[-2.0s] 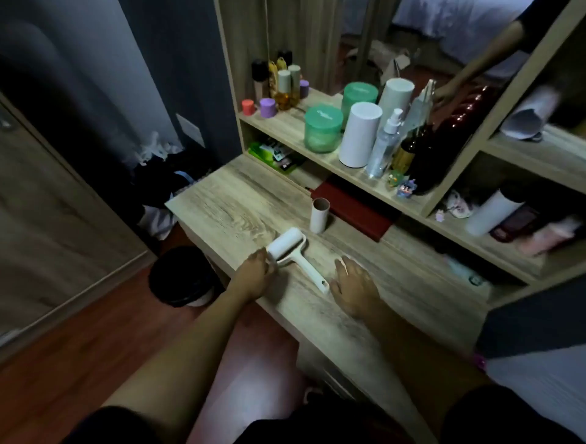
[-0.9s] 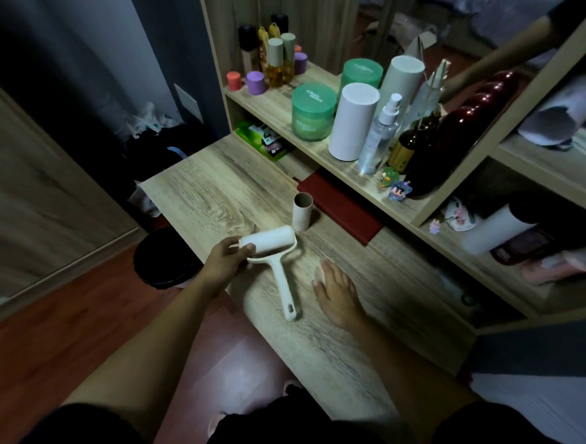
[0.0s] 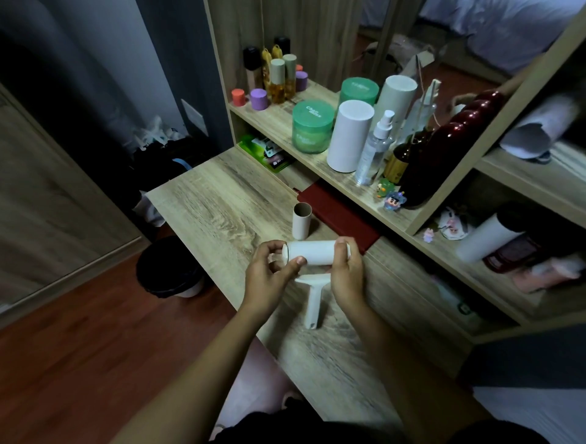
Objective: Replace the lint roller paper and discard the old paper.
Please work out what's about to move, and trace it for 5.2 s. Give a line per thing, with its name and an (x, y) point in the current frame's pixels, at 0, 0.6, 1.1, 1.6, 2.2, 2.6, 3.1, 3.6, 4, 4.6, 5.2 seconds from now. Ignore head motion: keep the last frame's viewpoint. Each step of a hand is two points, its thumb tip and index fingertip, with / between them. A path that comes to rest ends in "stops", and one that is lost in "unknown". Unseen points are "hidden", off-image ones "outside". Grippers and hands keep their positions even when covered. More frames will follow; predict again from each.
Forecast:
white lint roller handle: (315, 286) (315, 288) (324, 292) (324, 295) (328, 299) (340, 312) (333, 318) stops
old white lint paper roll: (312, 253) (315, 254) (320, 258) (316, 256) (310, 262) (310, 274) (286, 270) (290, 269) (295, 269) (283, 268) (269, 274)
left hand: (302, 259)/(287, 245) (307, 256)/(294, 236) (316, 264)/(296, 251) (307, 258)/(290, 245) (293, 261)/(289, 246) (292, 269)/(292, 259) (270, 277)/(271, 271) (274, 273)/(273, 267) (280, 272)/(280, 264) (265, 268)/(266, 264) (252, 276)/(251, 271)
right hand: (338, 240)/(331, 241) (342, 244)/(335, 244) (348, 245)/(340, 244) (343, 246)/(338, 248) (343, 242)/(326, 243) (339, 251)/(323, 263) (333, 264)/(328, 273) (331, 271)/(336, 278) (319, 260)/(314, 246) (308, 259)/(305, 251) (310, 264)/(310, 255)

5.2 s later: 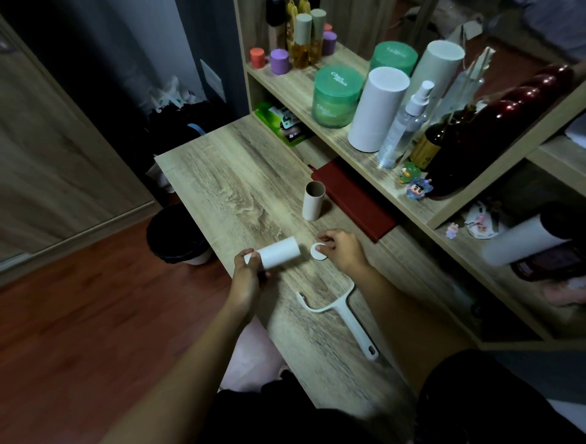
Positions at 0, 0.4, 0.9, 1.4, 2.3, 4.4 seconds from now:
old white lint paper roll: (274, 254) (299, 251) (312, 246) (332, 232) (262, 200) (190, 246)
round white end cap: hidden hidden (285, 252) (286, 264) hidden hidden
left hand: (256, 254)/(255, 249) (281, 250)/(282, 245) (290, 248)/(289, 241) (298, 269)/(284, 254) (191, 219)/(180, 204) (80, 149)/(83, 155)
right hand: (318, 247)/(318, 238) (331, 231)/(321, 232) (328, 236)/(329, 235) (351, 229)/(349, 234) (249, 200)/(254, 204) (99, 159)/(122, 152)

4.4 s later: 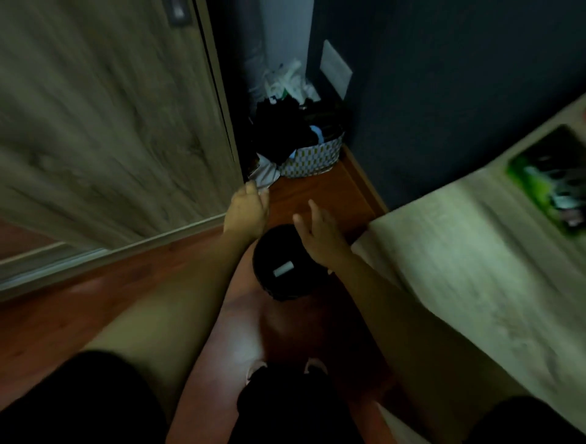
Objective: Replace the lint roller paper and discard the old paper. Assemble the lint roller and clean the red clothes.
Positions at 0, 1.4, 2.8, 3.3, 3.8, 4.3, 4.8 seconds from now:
left hand: (263, 189)/(253, 190) outside outside outside outside outside outside
right hand: (296, 214)/(312, 199) outside outside outside outside outside outside

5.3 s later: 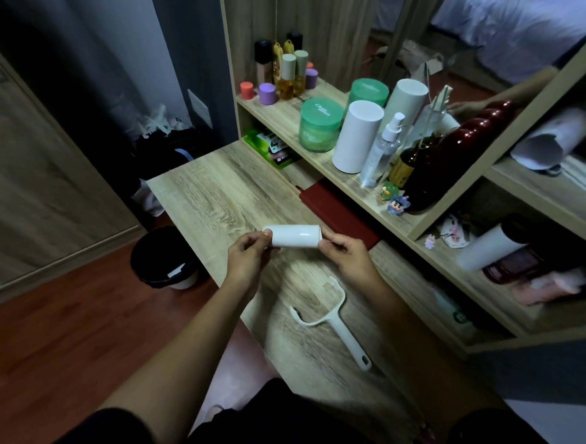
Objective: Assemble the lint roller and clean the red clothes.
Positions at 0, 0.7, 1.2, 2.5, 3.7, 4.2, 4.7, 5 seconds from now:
white lint roller handle: (332, 318) (332, 318) (332, 318) (334, 313) (327, 269) (328, 267) (322, 259) (319, 256)
new white lint paper roll: (293, 236) (300, 249) (292, 248) (294, 244) (293, 258) (291, 260) (288, 246) (289, 243)
round white end cap: (320, 236) (324, 254) (312, 254) (311, 250) (297, 285) (294, 287) hidden hidden
left hand: (268, 233)/(269, 237) (275, 237)/(275, 243) (274, 235)/(277, 237) (289, 231)/(287, 233) (294, 248)/(294, 232) (291, 250)/(289, 232) (303, 257)/(288, 222) (303, 260)/(290, 221)
right hand: (320, 247)/(321, 229) (319, 267)/(324, 249) (313, 248)/(309, 240) (336, 287)/(336, 308) (325, 233)/(318, 249) (327, 233)/(320, 248) (327, 226)/(322, 233) (324, 222)/(319, 232)

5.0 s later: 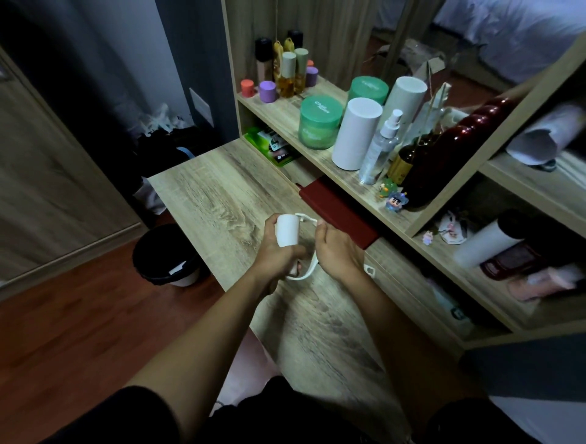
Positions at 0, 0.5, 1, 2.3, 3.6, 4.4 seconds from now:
white lint roller handle: (317, 251) (316, 254) (311, 257) (324, 242) (219, 211) outside
new white lint paper roll: (287, 238) (290, 240) (289, 237) (310, 214) (204, 185) outside
left hand: (302, 255)/(289, 217) (303, 260)/(293, 223) (303, 252)/(289, 225) (291, 227)/(287, 215) (154, 182)/(149, 169) outside
right hand: (323, 218)/(318, 229) (321, 221)/(319, 233) (316, 245)/(310, 254) (330, 230)/(321, 252) (200, 213)/(215, 211) (1, 87)/(20, 92)

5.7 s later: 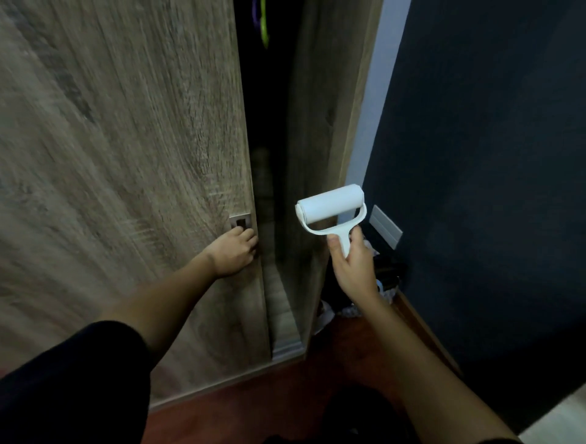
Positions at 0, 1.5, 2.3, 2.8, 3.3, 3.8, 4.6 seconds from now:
white lint roller handle: (342, 233) (188, 221) (181, 159) (54, 202) (86, 150) (116, 142) (124, 199)
new white lint paper roll: (331, 203) (166, 192) (164, 130) (10, 191) (51, 132) (87, 125) (103, 183)
wooden sliding wardrobe door: (133, 192) outside outside stops
red polo shirt on a hanger: hidden (104, 152) (74, 143) (33, 115) (20, 101) (23, 101) (18, 83)
left hand: (246, 256)/(233, 257) (20, 299)/(21, 295) (8, 154)/(13, 165) outside outside outside outside
right hand: (331, 235)/(337, 231) (173, 227)/(185, 223) (165, 159)/(174, 164) (44, 208)/(59, 212) (81, 165)/(87, 177) (115, 146)/(119, 157) (118, 201)/(128, 206)

